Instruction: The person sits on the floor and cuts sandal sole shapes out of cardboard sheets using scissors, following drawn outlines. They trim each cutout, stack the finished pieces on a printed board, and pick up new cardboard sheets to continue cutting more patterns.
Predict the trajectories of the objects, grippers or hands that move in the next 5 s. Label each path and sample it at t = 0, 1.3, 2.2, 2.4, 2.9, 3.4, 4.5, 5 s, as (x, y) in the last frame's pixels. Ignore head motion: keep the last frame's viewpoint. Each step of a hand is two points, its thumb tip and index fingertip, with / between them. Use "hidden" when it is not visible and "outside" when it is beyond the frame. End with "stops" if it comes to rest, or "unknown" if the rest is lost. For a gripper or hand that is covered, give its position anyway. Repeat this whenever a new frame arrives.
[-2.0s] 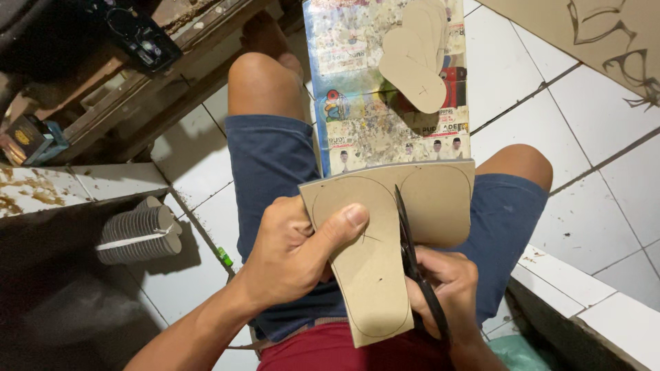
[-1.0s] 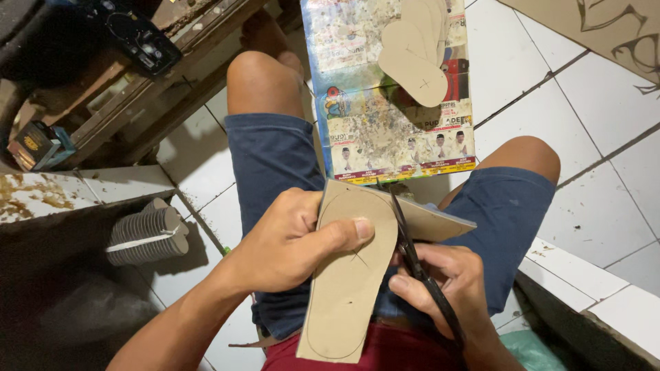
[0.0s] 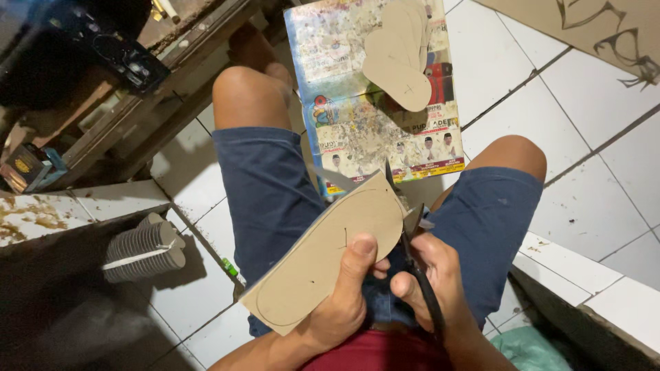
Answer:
black scissors: (410, 256) (400, 259) (392, 256) (392, 258) (394, 268) (399, 272) (405, 260) (409, 276)
cardboard sole cutout marked with an X: (325, 253) (301, 235) (294, 206) (308, 182) (318, 200) (338, 221) (376, 272) (377, 290)
cardboard piece with sole outline and thin trailing strip: (415, 218) hidden hidden (378, 177) (373, 173) (401, 194) (381, 188) (385, 178)
left hand: (362, 240)/(381, 247) (347, 229)/(364, 239) (343, 235)/(349, 229) (325, 200)/(331, 194) (322, 206)/(331, 212) (342, 220)/(350, 230) (360, 235)/(374, 232) (366, 244)/(382, 239)
right hand: (399, 287)/(384, 248) (404, 299)/(379, 256) (403, 315)/(376, 269) (390, 313)/(377, 278) (392, 312)/(376, 275) (379, 291)/(382, 278) (385, 284)/(385, 267) (382, 285)/(380, 270)

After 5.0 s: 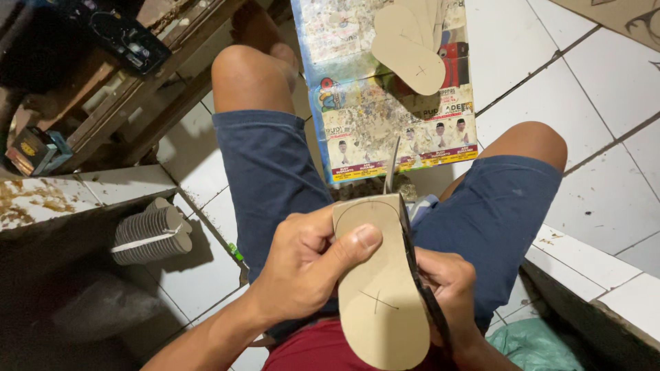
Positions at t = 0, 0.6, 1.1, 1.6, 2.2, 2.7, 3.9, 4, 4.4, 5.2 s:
black scissors: (415, 268) (408, 265) (410, 268) (417, 223) (412, 239) (412, 234) (415, 199) (417, 195) (430, 155) (424, 241)
cardboard sole cutout marked with an X: (379, 282) (362, 297) (344, 301) (321, 213) (310, 227) (302, 217) (293, 127) (296, 117) (297, 106) (381, 200)
cardboard piece with sole outline and thin trailing strip: (392, 167) (377, 188) (373, 185) hidden hidden hidden hidden hidden hidden (358, 112)
left hand: (370, 235)/(387, 230) (370, 250)/(386, 251) (372, 259)/(380, 269) (395, 202)/(389, 202) (354, 216)/(371, 232) (351, 217)/(354, 242) (340, 157)/(330, 163) (340, 149)/(333, 152) (344, 128)/(335, 133) (362, 185)/(373, 183)
right hand: (386, 276)/(384, 261) (386, 281)/(384, 260) (390, 296)/(386, 261) (401, 266)/(397, 242) (407, 286)/(386, 235) (412, 288)/(386, 240) (397, 243)/(407, 218) (395, 231)/(409, 212) (409, 189)/(408, 187) (396, 239)/(396, 217)

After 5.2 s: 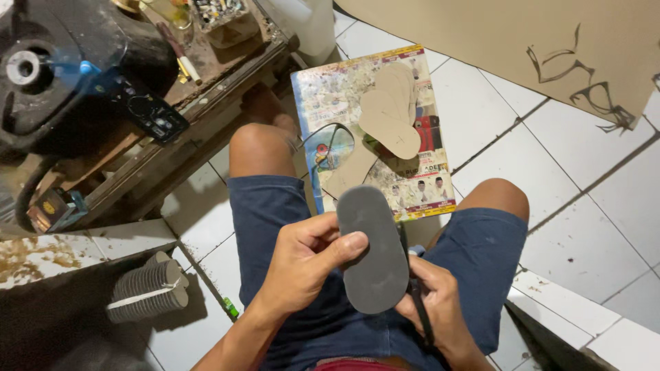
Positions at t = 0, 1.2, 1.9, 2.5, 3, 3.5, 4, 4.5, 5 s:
black scissors: (415, 289) (518, 183) (422, 194) (422, 193) (400, 223) (428, 319) (405, 303) (402, 300) (403, 307)
cardboard sole cutout marked with an X: (371, 249) (492, 123) (367, 113) stops
cardboard piece with sole outline and thin trailing strip: (349, 172) (349, 172) (356, 165) (339, 210) (345, 227) (363, 289) (359, 312) (358, 316) (357, 322)
left hand: (354, 237)/(364, 235) (369, 210)/(364, 185) (359, 172)/(360, 148) (349, 211)/(347, 175) (339, 226)/(335, 198) (348, 242)/(365, 236) (352, 262)/(365, 261) (349, 267)/(359, 276) (350, 269)/(362, 283)
right hand: (388, 287)/(387, 267) (493, 170)/(485, 176) (394, 181)/(400, 193) (400, 187)/(402, 197) (393, 238)/(390, 242) (390, 301)/(381, 271) (378, 298)/(376, 264) (377, 302)/(376, 272) (378, 317)/(375, 291)

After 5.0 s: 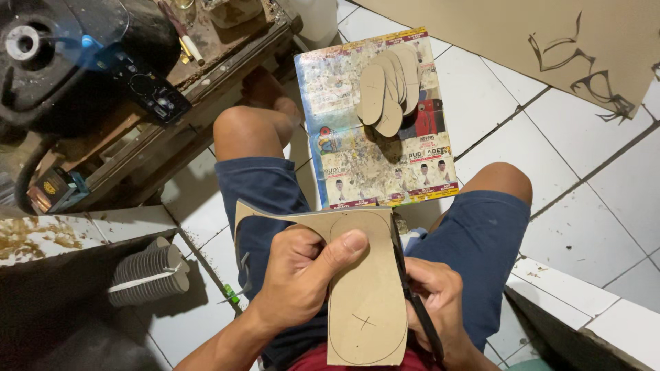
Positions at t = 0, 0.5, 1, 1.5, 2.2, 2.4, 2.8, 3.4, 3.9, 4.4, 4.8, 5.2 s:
black scissors: (406, 284) (409, 288) (418, 274) (410, 271) (406, 269) (404, 266) (403, 265) stops
cardboard piece with sole outline and thin trailing strip: (365, 286) (369, 294) (375, 265) (371, 265) (368, 263) (366, 261) (367, 259) (366, 257) stops
left hand: (356, 242)/(367, 258) (359, 248)/(376, 250) (339, 220)/(358, 243) (364, 236)/(373, 230) (364, 228)/(375, 220) (361, 226)/(374, 218) (362, 226)/(374, 217) stops
right hand: (382, 293)/(379, 269) (381, 288)/(379, 257) (392, 267)/(385, 252) (386, 270)/(382, 246) (383, 268)/(377, 244) stops

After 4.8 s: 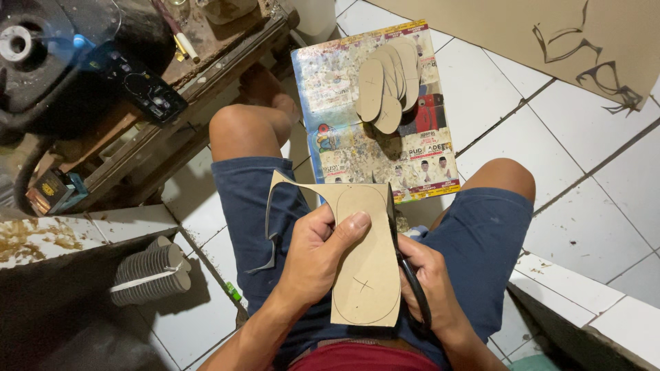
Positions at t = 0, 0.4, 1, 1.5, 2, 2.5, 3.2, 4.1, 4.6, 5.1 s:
black scissors: (401, 260) (401, 259) (405, 263) (409, 276) (410, 287) (411, 287) (400, 274) (399, 262) (403, 268) (403, 269)
cardboard piece with sole outline and thin trailing strip: (365, 255) (365, 254) (368, 261) (371, 277) (366, 291) (361, 301) (329, 296) (303, 246) (304, 246) (301, 241)
left hand: (361, 220)/(372, 212) (360, 220)/(373, 212) (360, 224)/(372, 217) (363, 239)/(375, 238) (363, 248)/(373, 260) (366, 257)/(371, 273) (353, 252)/(303, 271) (357, 240)/(369, 256) (350, 242)/(362, 261) (349, 244)/(345, 274)
right hand: (384, 262)/(376, 240) (383, 262)/(376, 241) (383, 264)/(378, 242) (383, 275)/(378, 247) (385, 297)/(379, 265) (393, 299)/(380, 263) (386, 304)/(382, 287) (389, 294)/(378, 263) (401, 305)/(375, 262) (405, 312)/(381, 267)

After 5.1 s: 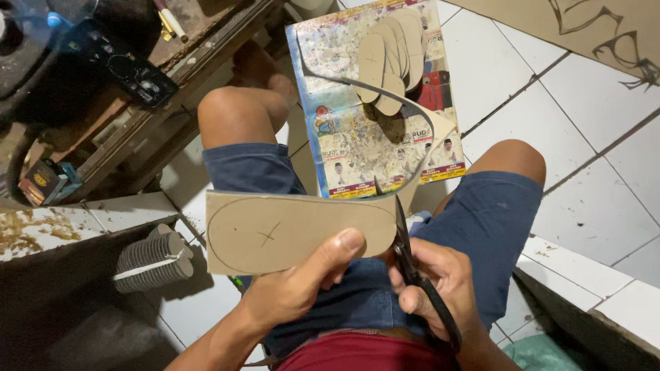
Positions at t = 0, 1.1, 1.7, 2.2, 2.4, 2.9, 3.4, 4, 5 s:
black scissors: (405, 258) (395, 264) (403, 273) (422, 293) (425, 293) (420, 279) (416, 280) (409, 276) (403, 256)
cardboard piece with sole outline and thin trailing strip: (299, 232) (301, 193) (330, 199) (355, 231) (357, 238) (371, 264) (373, 284) (353, 293) (316, 233)
left hand: (349, 234)/(345, 265) (339, 236)/(339, 230) (340, 219)/(348, 231) (366, 237)/(373, 251) (352, 222)/(362, 232) (361, 244)/(375, 248) (364, 257)/(378, 261) (355, 263)/(377, 260) (356, 235)/(367, 245)
right hand: (407, 302)/(383, 255) (402, 319)/(383, 275) (391, 310)/(385, 272) (389, 290)/(395, 276) (395, 287)/(394, 276) (394, 282)/(392, 269) (390, 293)/(388, 269) (389, 299)/(390, 286) (394, 293)/(383, 263)

